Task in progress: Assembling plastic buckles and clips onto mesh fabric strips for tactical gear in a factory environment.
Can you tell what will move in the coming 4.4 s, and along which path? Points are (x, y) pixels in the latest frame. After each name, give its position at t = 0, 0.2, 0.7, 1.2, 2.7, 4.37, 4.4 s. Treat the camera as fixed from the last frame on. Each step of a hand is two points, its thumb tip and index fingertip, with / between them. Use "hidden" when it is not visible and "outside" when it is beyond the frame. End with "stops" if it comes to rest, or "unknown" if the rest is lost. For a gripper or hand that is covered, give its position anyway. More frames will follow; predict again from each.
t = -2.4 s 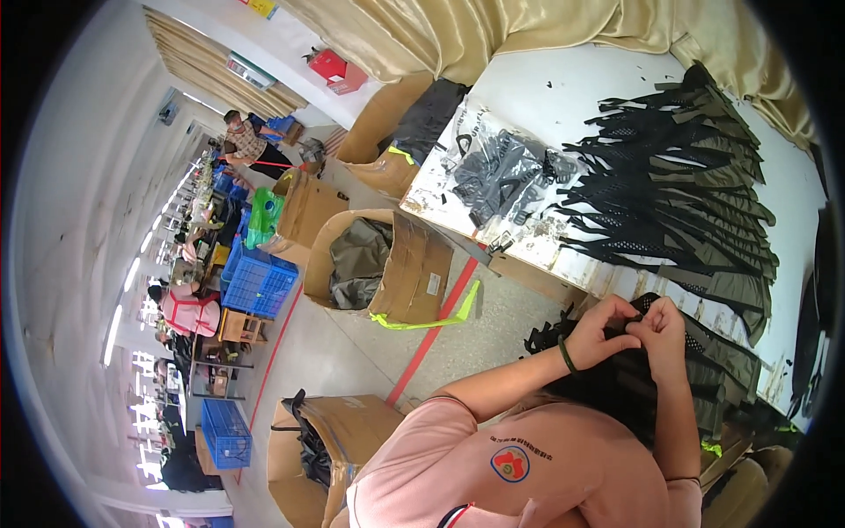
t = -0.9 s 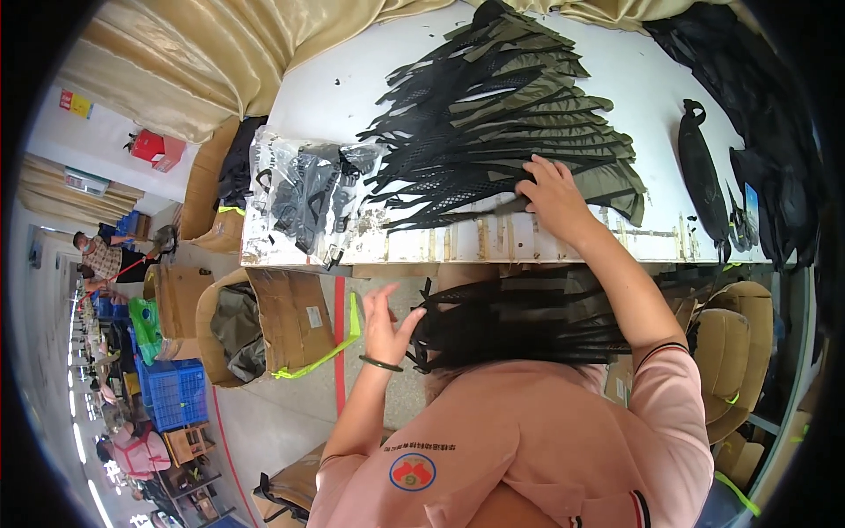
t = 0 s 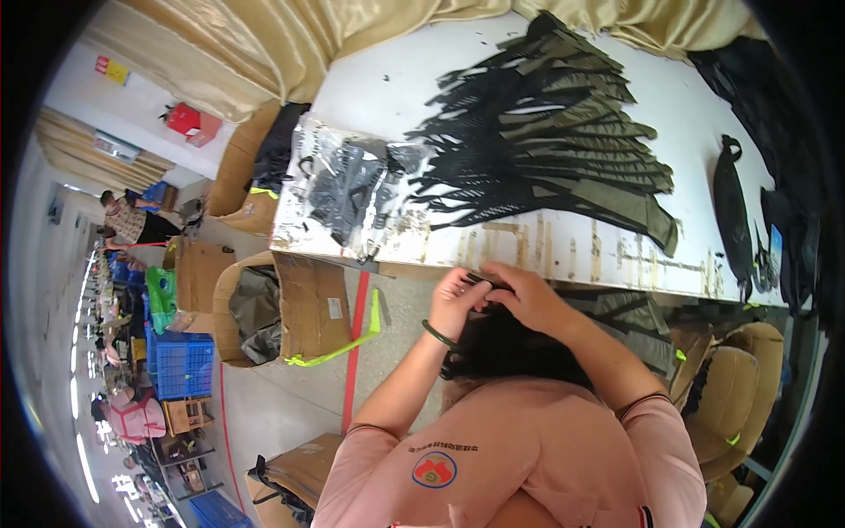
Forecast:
olive and black mesh strip: (581, 305) (578, 303) (597, 304) (604, 301) (605, 306) stops
clear plastic bag of buckles: (354, 185) (354, 185) (367, 173) (359, 183) stops
black plastic buckle: hidden hidden hidden (404, 225) (489, 284) (514, 285) (513, 285)
left hand: (483, 284)/(479, 283) (352, 241)/(350, 243) (322, 191)/(323, 200) (405, 230)/(396, 221) (477, 276)/(489, 262) (513, 305)/(510, 293) (515, 307)/(510, 295)
right hand: (494, 297)/(493, 266) (493, 278)/(487, 269) (514, 246)/(509, 250) (507, 249)/(502, 253) (503, 294)/(499, 298) (515, 294)/(525, 282) (517, 291)/(525, 280)

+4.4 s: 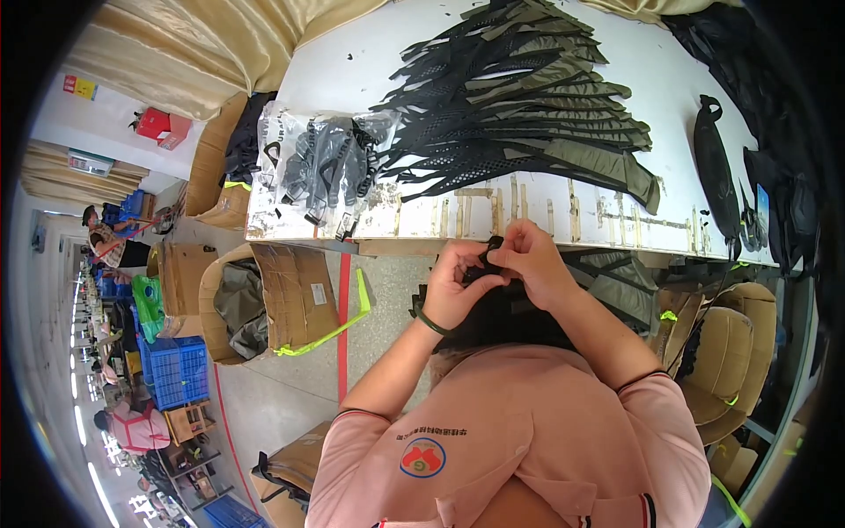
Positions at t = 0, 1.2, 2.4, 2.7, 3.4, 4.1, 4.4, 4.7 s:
olive and black mesh strip: (535, 158) (503, 272) (538, 272) (546, 271) (549, 272) (574, 270) stops
black plastic buckle: hidden hidden hidden hidden (372, 188) (466, 259) stops
left hand: (494, 273)/(488, 260) (472, 200)/(476, 204) (368, 193)/(354, 179) (366, 196)/(363, 188) (378, 200)/(370, 197) (457, 258)/(465, 242) (461, 260)/(470, 247) (463, 260)/(470, 247)
right hand: (493, 255)/(502, 243) (573, 343)/(569, 343) (440, 259)/(435, 250) (450, 254)/(448, 258) (445, 271)/(443, 275) (482, 260)/(478, 265) (482, 270)/(479, 270) (480, 274)/(477, 265)

